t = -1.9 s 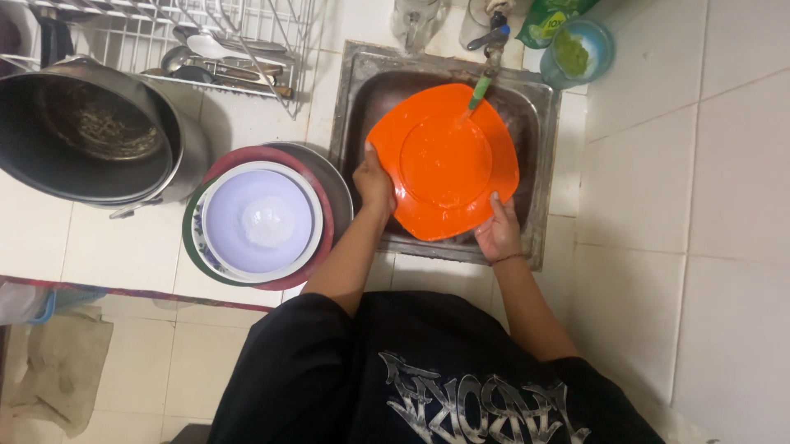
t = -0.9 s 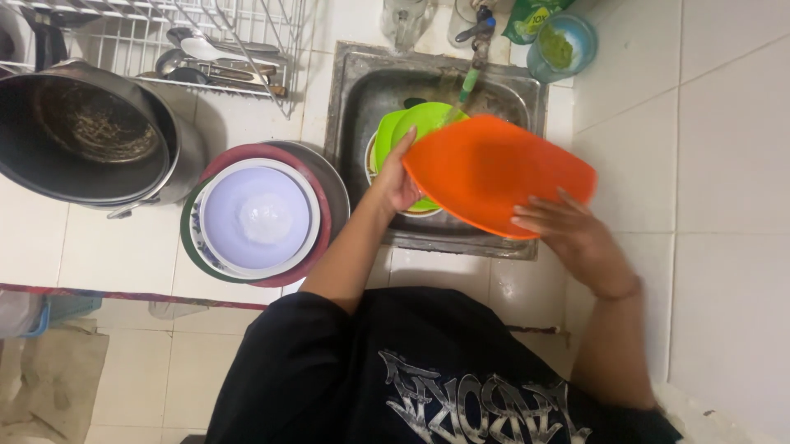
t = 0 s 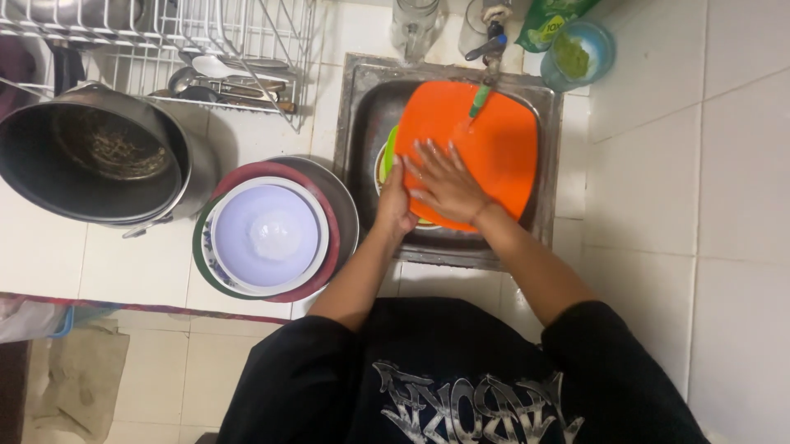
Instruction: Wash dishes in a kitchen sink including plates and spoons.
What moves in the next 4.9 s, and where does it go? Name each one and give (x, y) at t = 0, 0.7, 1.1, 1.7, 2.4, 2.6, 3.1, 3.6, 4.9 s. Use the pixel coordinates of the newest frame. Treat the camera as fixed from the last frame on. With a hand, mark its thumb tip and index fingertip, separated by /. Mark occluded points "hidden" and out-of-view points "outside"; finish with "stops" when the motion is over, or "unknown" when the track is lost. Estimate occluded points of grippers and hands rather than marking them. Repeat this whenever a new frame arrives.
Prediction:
left hand: (395, 157)/(412, 151) (386, 157)/(402, 146) (399, 163)/(419, 157) (398, 164)/(418, 158) (392, 166)/(412, 160) (390, 166)/(411, 159) (401, 165)/(421, 160) (394, 164)/(415, 158) (409, 157)/(391, 142)
right hand: (412, 196)/(406, 156) (447, 195)/(442, 158) (434, 151)/(444, 113) (441, 160)/(444, 124) (455, 103)/(446, 108) (439, 146)/(436, 122) (435, 142)/(454, 98) (465, 154)/(478, 119) (535, 156)/(536, 142)

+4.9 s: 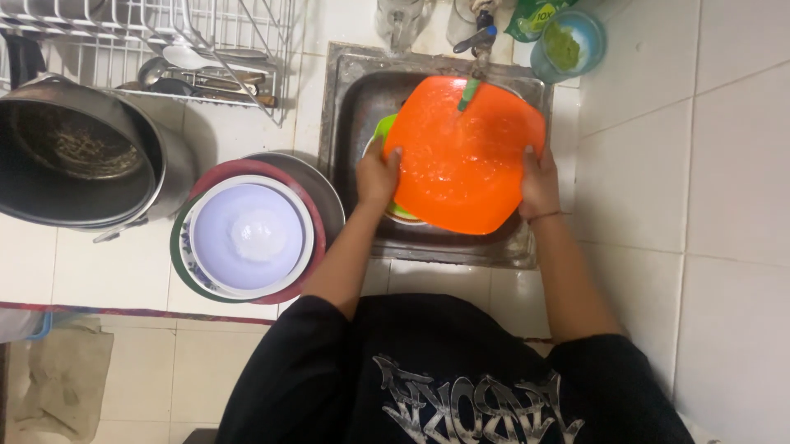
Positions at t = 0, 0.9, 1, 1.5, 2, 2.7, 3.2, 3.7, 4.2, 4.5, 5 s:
orange square plastic plate: (463, 154) (444, 151) (438, 151) (448, 161) (443, 159) (461, 165) (450, 161) (443, 159) (431, 149) (468, 177) (461, 170)
left hand: (400, 149)/(381, 134) (395, 121)/(398, 141) (390, 124)/(392, 149) (388, 154)/(401, 161) (378, 156)/(394, 168) (389, 154)/(409, 162) (378, 154)/(401, 160) (372, 154)/(396, 160) (363, 148)/(384, 147) (396, 159)/(418, 171) (389, 159)/(407, 165)
right hand: (527, 146)/(529, 132) (495, 140)/(506, 131) (479, 130)/(486, 122) (459, 91)/(455, 104) (449, 104)/(456, 106) (422, 140)/(439, 96) (411, 172)/(410, 132) (432, 173)/(428, 141) (439, 197)/(430, 164) (423, 150)/(442, 108) (435, 146)/(456, 108)

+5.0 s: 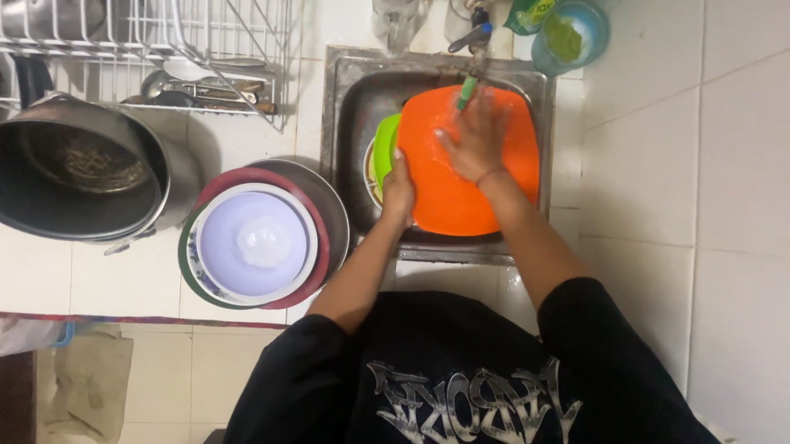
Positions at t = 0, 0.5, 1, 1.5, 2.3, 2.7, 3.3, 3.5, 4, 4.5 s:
orange square plastic plate: (468, 160) (450, 143) (454, 151) (452, 140) (405, 105) (410, 97) (413, 86) (408, 82) (407, 73) (402, 67)
round lime green plastic plate: hidden hidden hidden hidden (453, 142) (455, 134) (456, 127) stops
left hand: (394, 151)/(413, 156) (372, 136)/(392, 141) (482, 148)/(454, 107) (410, 121)/(408, 127) (375, 100)/(375, 87) (384, 95)/(384, 74) (381, 86)/(379, 63) (376, 85)/(376, 56) (371, 77)/(369, 50) (363, 75)/(363, 43)
right hand: (441, 136)/(462, 97) (499, 135)/(523, 106) (520, 148)/(513, 147) (516, 151)/(504, 145) (475, 132)/(474, 126) (468, 193)/(468, 180) (470, 181)/(471, 177) stops

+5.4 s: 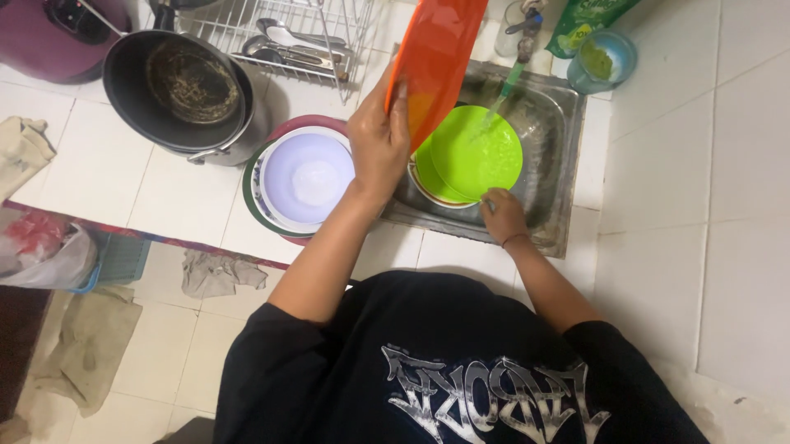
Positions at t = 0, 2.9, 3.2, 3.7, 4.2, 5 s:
orange square plastic plate: (434, 55) hidden outside stops
round lime green plastic plate: (475, 153) (471, 154) (466, 157) (497, 138) (464, 148) (481, 150)
left hand: (401, 90)/(397, 55) outside (421, 109)/(402, 77) (430, 143)/(412, 136) (416, 134)/(426, 138) (427, 129)/(440, 144)
right hand: (483, 202)/(483, 198) (495, 186)/(516, 178) (493, 184)/(494, 183) (533, 168)/(541, 163) (489, 163)/(520, 140) (448, 169)/(450, 136)

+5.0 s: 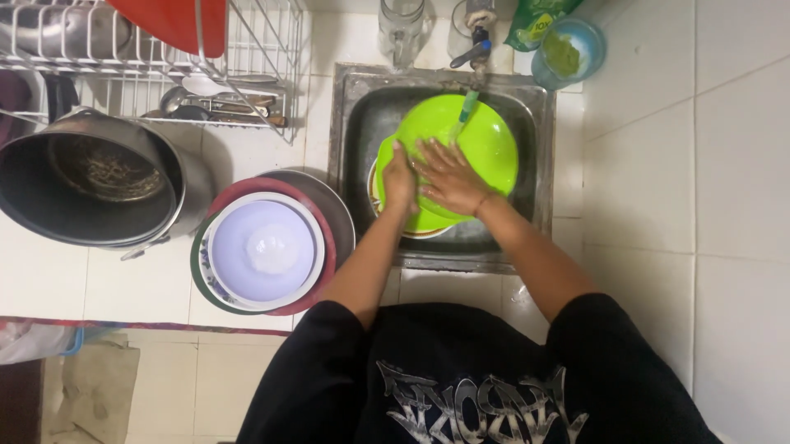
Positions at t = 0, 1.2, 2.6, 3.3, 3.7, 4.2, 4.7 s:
round lime green plastic plate: (457, 154) (450, 159) (449, 157) (480, 162) (446, 147) (450, 154) (460, 142)
left hand: (395, 143)/(413, 152) (388, 145)/(409, 148) (380, 145)/(394, 157) (422, 138)/(437, 138) (384, 136)/(398, 137) (462, 130)/(437, 102) (489, 165)/(483, 125)
right hand: (423, 183)/(420, 146) (429, 170)/(428, 137) (491, 157)/(501, 135) (510, 192)/(489, 179) (513, 164)/(512, 149) (500, 163)/(495, 158) (509, 160)/(505, 155)

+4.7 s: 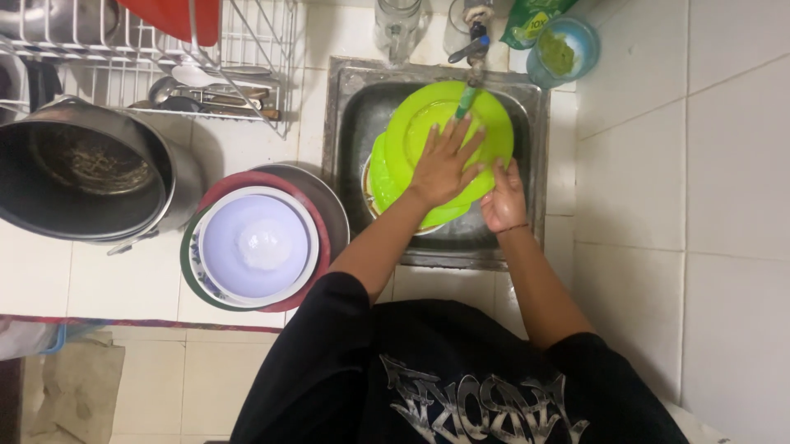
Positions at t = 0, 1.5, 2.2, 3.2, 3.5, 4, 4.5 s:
left hand: (478, 167)/(472, 127) (399, 140)/(413, 142) (381, 142)/(402, 139) (379, 143)/(401, 141) (389, 144)/(410, 142) (384, 149)/(405, 145) (380, 145)/(399, 148)
right hand: (498, 162)/(493, 157) (417, 155)/(421, 123) (431, 157)/(439, 121) (422, 174)/(424, 138) (426, 160)/(439, 123) (425, 169)/(436, 131) (487, 123)/(500, 109)

